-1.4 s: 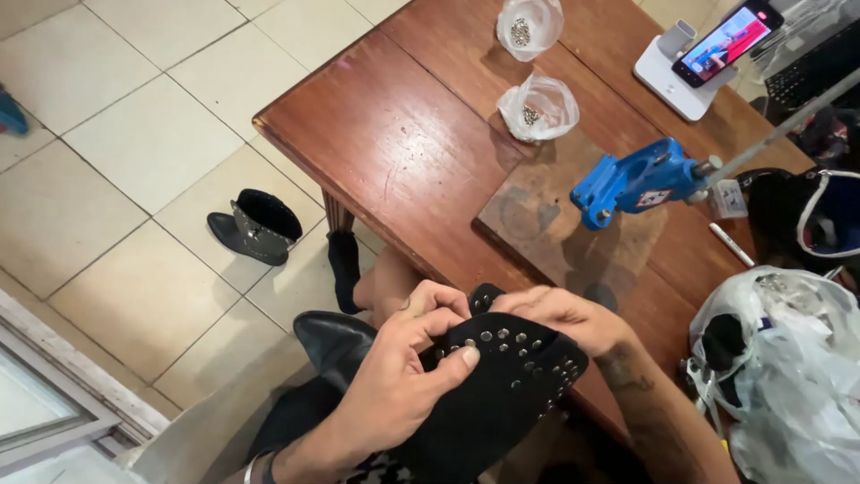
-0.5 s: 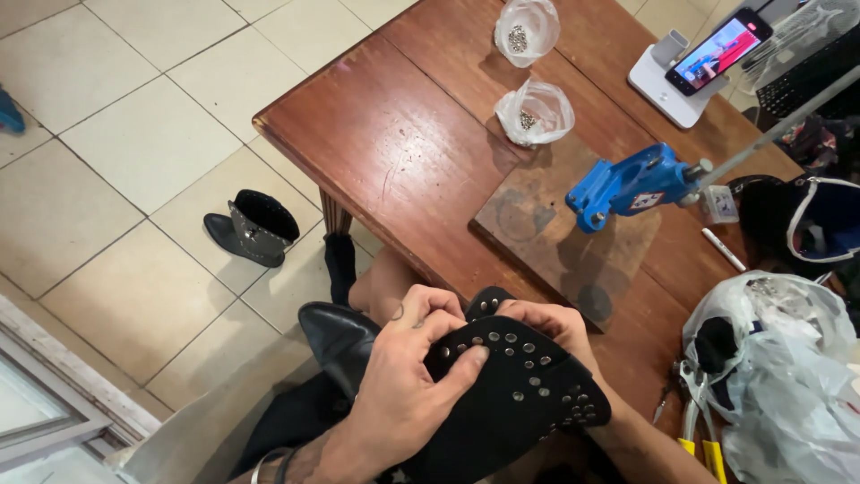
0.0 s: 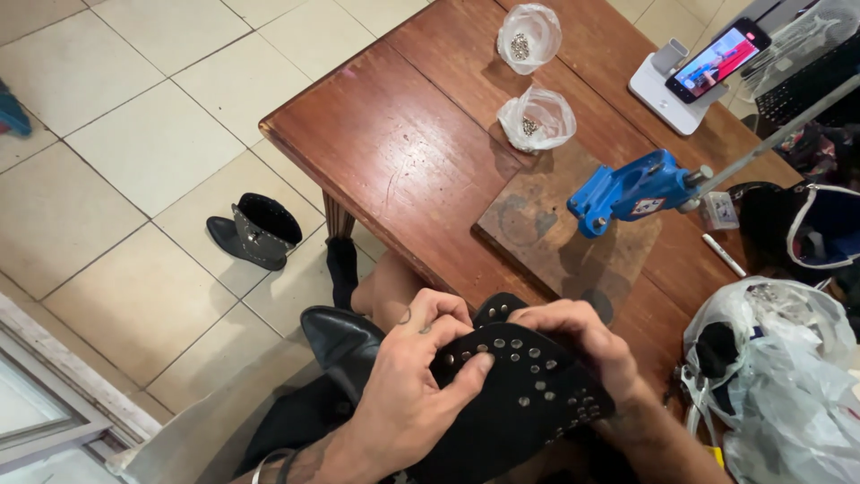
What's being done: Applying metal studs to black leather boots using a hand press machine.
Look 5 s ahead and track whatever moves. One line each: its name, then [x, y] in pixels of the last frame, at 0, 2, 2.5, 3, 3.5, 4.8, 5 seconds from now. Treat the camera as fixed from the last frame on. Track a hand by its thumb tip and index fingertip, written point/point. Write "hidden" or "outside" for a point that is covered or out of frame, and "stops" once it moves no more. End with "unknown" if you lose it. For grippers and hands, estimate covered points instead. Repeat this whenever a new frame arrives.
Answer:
black studded leather boot: [484, 414] [434, 312] [436, 319] [437, 328] [478, 401] [489, 417] [497, 417]
left hand: [487, 361]/[476, 347] [389, 312]/[393, 302] unknown
right hand: [581, 329]/[521, 330] [551, 38]/[546, 32] [549, 20]/[547, 21] [524, 98]/[523, 89] [512, 359]/[529, 350] [513, 368]/[555, 347] [518, 370]/[563, 342]

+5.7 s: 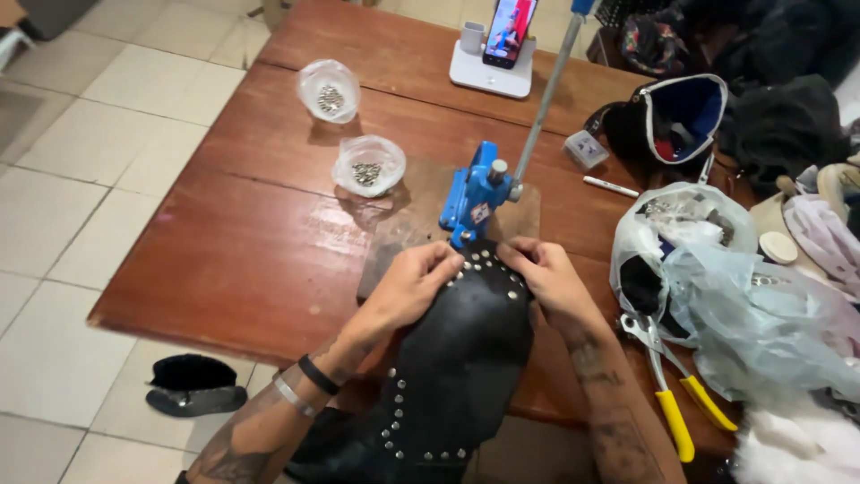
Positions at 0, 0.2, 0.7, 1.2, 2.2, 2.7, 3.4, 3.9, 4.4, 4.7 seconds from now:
black studded leather boot: [450, 370] [453, 338] [455, 333] [454, 330] [440, 329] [439, 324] [445, 330] [453, 367] [400, 479] outside
metal lever of the blue hand press: [551, 87] [551, 87] [551, 87] [551, 87] [563, 186] [514, 257] [560, 103] stops
left hand: [461, 265]/[457, 274] [457, 239]/[454, 252] [454, 221]/[446, 232] [469, 244]/[473, 220] [458, 239]/[458, 215] [461, 241]/[463, 216] [464, 247]/[451, 204] [444, 271]/[436, 262] [340, 437]/[335, 389] outside
right hand: [502, 252]/[492, 261] [496, 231]/[490, 239] [488, 222]/[482, 225] [487, 226]/[482, 218] [644, 218]/[616, 213] [483, 328]/[495, 339] [590, 106]/[576, 104] [506, 266]/[498, 258] [486, 369]/[478, 375] [504, 408]/[497, 417]

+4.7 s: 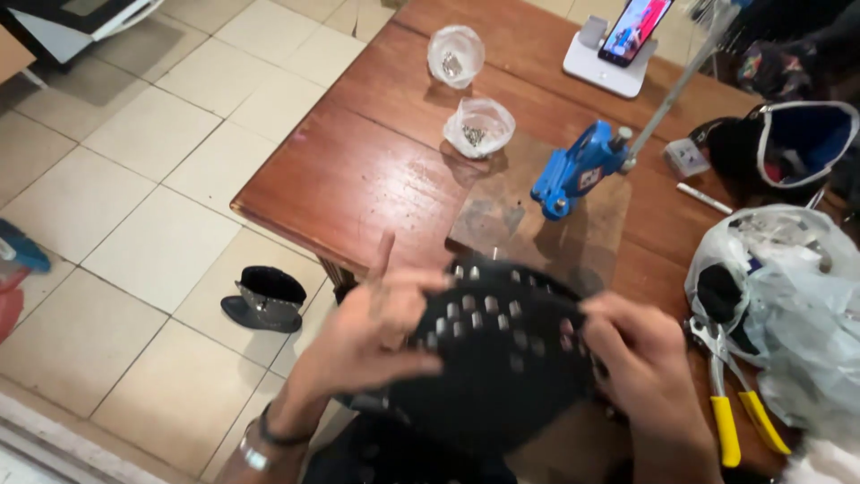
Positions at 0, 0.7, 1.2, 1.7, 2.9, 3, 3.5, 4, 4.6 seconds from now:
black studded leather boot: [484, 383] [456, 348] [448, 355] [445, 381] [400, 465] [406, 467] [410, 467] [407, 456] [423, 441]
left hand: [437, 363]/[429, 322] [420, 313]/[415, 306] [424, 322]/[422, 307] [442, 352]/[428, 320] [407, 393]/[376, 366] [405, 391]/[373, 364] [410, 392]/[390, 369] [420, 393]/[402, 371] [424, 389]/[422, 364]
right hand: [588, 324]/[578, 333] [487, 115]/[485, 117] [468, 117]/[478, 117] [478, 101]/[484, 99] [428, 350]/[423, 319] [427, 355]/[421, 321] [434, 361]/[438, 322] [438, 359]/[425, 327] [436, 368]/[436, 325]

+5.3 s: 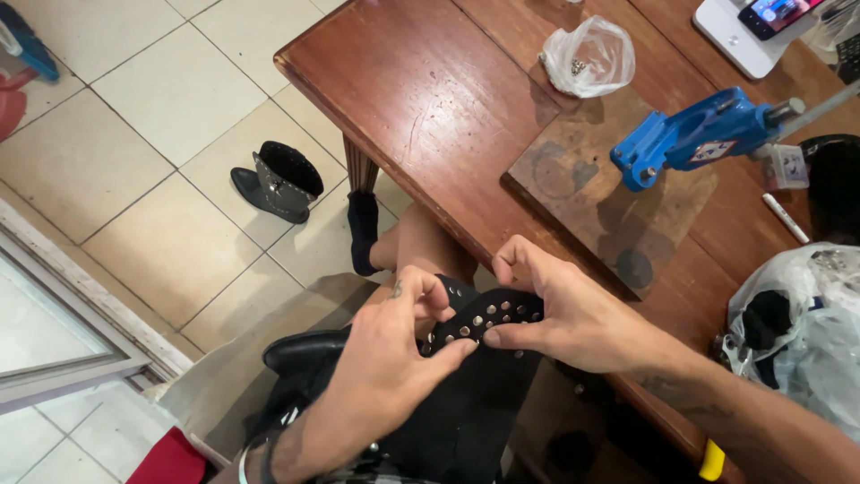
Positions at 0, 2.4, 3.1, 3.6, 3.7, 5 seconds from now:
black studded leather boot: [450, 417] [433, 268] [470, 317] [474, 335] [473, 338] [491, 372]
left hand: [463, 345]/[433, 304] [396, 268]/[391, 252] [476, 315]/[469, 296] [485, 333]/[480, 315] [484, 336]/[479, 318] [511, 340]/[513, 320]
right hand: [490, 339]/[505, 290] [560, 13]/[563, 8] [502, 315]/[532, 310] [513, 338]/[541, 320] [513, 341]/[539, 324] [544, 339]/[592, 287]

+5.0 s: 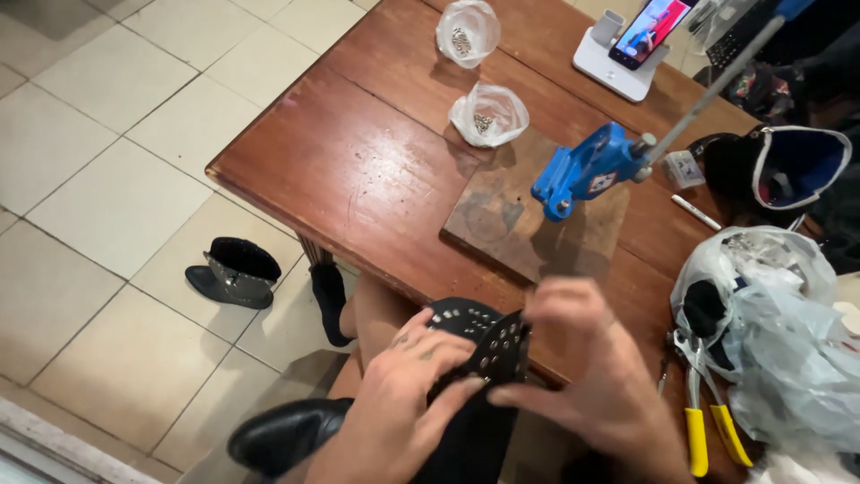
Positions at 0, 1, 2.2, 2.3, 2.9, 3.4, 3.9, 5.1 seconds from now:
black studded leather boot: [464, 417] [546, 295] [557, 282] [559, 280] [560, 264] [554, 266] [562, 266] [553, 328]
metal lever of the blue hand press: [716, 89] [716, 89] [716, 89] [716, 89] [726, 104] [740, 125] [645, 207] [734, 98]
left hand: [475, 381]/[472, 362] [577, 218]/[574, 225] [589, 200]/[596, 183] [591, 200]/[593, 181] [583, 195]/[588, 176] [581, 191]/[583, 175] [582, 194]/[583, 177] [558, 242]/[559, 228]
right hand: [504, 372]/[531, 315] [607, 207]/[594, 208] [607, 186]/[604, 172] [604, 188]/[602, 174] unknown

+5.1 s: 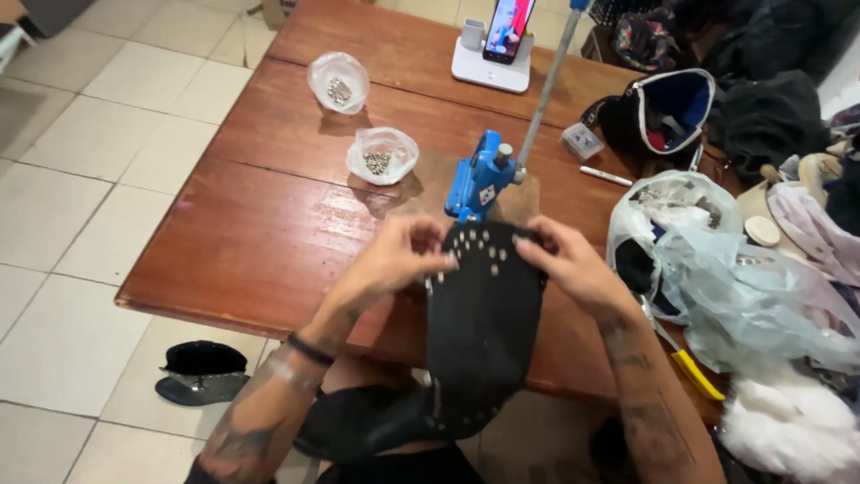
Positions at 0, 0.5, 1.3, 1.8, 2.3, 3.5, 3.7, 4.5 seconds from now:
black studded leather boot: [473, 343] [474, 444] [320, 408] [316, 365] [341, 393] [409, 481] [428, 483] [482, 475]
left hand: [452, 260]/[452, 245] outside [267, 460]/[267, 450] [280, 391]/[282, 365] [301, 392]/[268, 404] [388, 473]/[370, 438] [385, 474]/[381, 438] [451, 439]/[426, 386]
right hand: [524, 243]/[519, 239] [579, 342]/[575, 326] [377, 151]/[369, 146] [379, 152]/[384, 151] [384, 148]/[385, 148] [424, 361]/[411, 371] [474, 428]/[452, 425] [525, 442]/[505, 446]

